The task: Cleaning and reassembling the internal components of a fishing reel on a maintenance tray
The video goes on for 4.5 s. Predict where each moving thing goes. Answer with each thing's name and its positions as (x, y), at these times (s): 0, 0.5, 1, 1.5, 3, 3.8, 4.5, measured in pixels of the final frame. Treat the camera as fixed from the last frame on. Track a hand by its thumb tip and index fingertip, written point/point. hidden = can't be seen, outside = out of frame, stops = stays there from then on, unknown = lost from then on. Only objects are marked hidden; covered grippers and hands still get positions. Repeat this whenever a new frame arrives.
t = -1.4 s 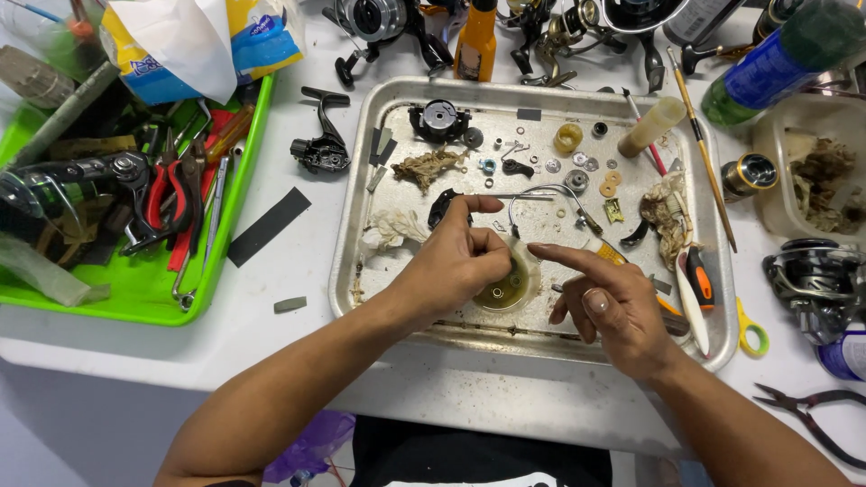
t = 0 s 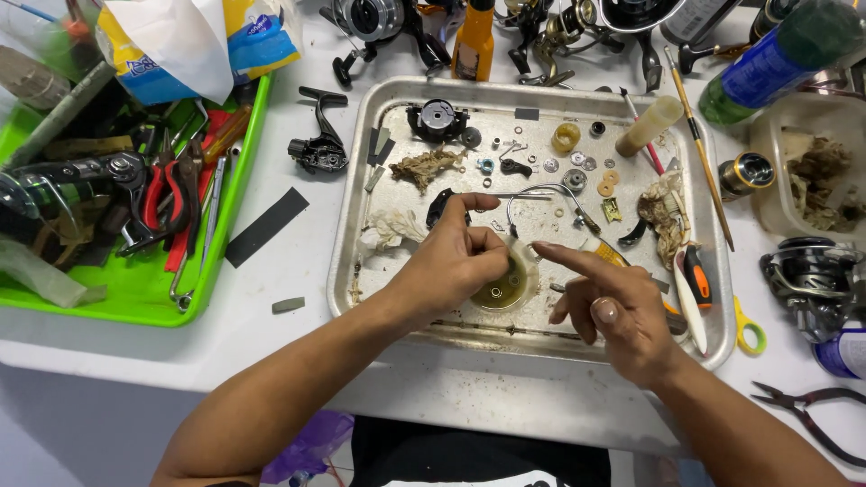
crumpled white tissue: (392, 230) (392, 230) (392, 230) (392, 230) (392, 230) (399, 225) (486, 267)
left hand: (504, 265)/(499, 209) (504, 266)/(499, 210) (504, 265)/(499, 210) (501, 267)/(497, 210) (413, 211)/(408, 183) (392, 222)/(383, 207) (470, 264)/(488, 230)
right hand: (605, 312)/(540, 250) (605, 308)/(538, 253) (597, 310)/(537, 252) (597, 310)/(537, 256) (496, 259)/(496, 258) (515, 256)/(515, 245) (515, 239)/(516, 231)

